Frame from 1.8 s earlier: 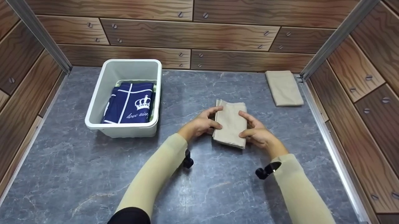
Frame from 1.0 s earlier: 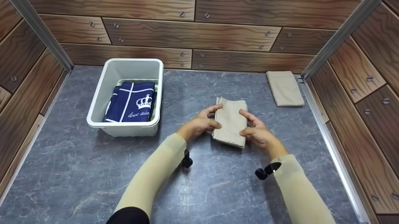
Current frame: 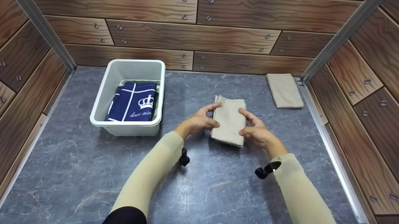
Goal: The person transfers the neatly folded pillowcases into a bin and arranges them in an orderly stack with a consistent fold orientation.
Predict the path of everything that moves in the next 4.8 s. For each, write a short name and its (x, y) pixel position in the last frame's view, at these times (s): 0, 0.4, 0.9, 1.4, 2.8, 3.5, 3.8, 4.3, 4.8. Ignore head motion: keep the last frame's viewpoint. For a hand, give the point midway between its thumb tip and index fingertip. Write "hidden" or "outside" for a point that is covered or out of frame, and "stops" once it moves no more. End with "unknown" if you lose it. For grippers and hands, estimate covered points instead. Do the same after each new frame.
folded beige pillowcase: (228, 121) (227, 120) (225, 116) (222, 112) (212, 105) (204, 99) (201, 96) (191, 94) (181, 92)
left hand: (226, 119) (224, 117) (222, 114) (218, 110) (208, 105) (201, 98) (198, 96) (188, 94) (179, 93)
right hand: (244, 125) (243, 123) (241, 119) (238, 116) (226, 108) (219, 101) (217, 99) (208, 97) (198, 95)

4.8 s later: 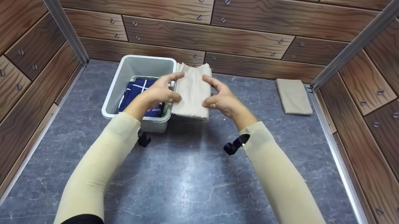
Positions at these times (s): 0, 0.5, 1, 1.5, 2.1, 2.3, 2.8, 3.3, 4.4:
folded beige pillowcase: (191, 91) (184, 88) (172, 87) (165, 87) (159, 89) (156, 89) (152, 87) (149, 87) (143, 88)
left hand: (189, 91) (181, 89) (170, 87) (163, 87) (157, 89) (155, 89) (150, 87) (147, 87) (142, 87)
right hand: (209, 95) (201, 93) (190, 91) (183, 91) (178, 93) (175, 92) (170, 91) (168, 89) (162, 90)

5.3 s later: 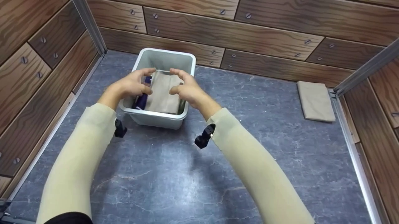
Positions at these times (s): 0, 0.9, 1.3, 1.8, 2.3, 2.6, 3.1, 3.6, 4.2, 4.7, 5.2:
folded beige pillowcase: (316, 101) (316, 101) (316, 101) (316, 101) (316, 101) (316, 101) (316, 101) (318, 102) (312, 107) (303, 113) (284, 118)
left hand: (161, 85) (196, 84) (238, 104) (272, 116) (285, 126) (294, 127) (306, 129) (314, 130) (308, 132) (295, 134) (282, 136)
right hand: (177, 86) (215, 88) (249, 99) (283, 110) (305, 118) (309, 119) (316, 119) (315, 122) (314, 126) (304, 131) (289, 138)

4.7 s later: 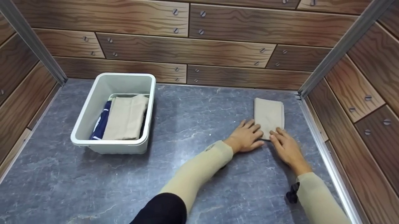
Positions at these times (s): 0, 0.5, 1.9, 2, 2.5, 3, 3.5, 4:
folded beige pillowcase: (269, 119) (252, 126) (241, 134) (239, 135) (233, 139) (233, 139) (227, 138) (221, 137)
left hand: (266, 141) (253, 145) (244, 145) (242, 145) (234, 142) unknown
right hand: (274, 136) (260, 145) (248, 140) (246, 141) (238, 136) (237, 135) unknown

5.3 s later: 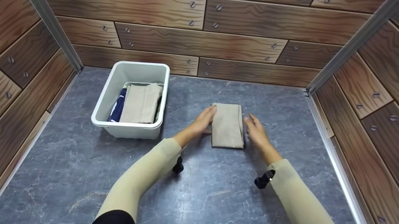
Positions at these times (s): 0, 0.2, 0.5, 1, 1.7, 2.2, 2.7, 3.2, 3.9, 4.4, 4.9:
left hand: (222, 111) (215, 110) (213, 112) (215, 115) (217, 115) (220, 115) (221, 115) (221, 114) (223, 122) (223, 128) (223, 127)
right hand: (253, 119) (255, 120) (253, 121) (248, 122) (245, 120) (243, 122) (244, 121) (244, 121) (239, 127) stops

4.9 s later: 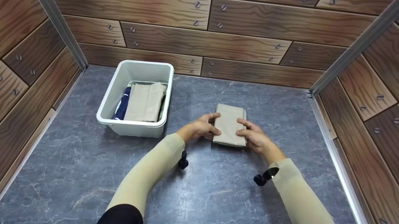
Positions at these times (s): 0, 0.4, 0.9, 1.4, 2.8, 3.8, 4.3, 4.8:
folded beige pillowcase: (230, 126) (231, 124) (230, 122) (230, 118) (226, 111) (220, 105) (217, 103) (212, 101)
left hand: (226, 127) (226, 126) (226, 124) (225, 120) (221, 115) (215, 109) (212, 108) (207, 105)
right hand: (241, 129) (243, 128) (242, 127) (244, 123) (241, 118) (235, 112) (233, 110) (228, 107)

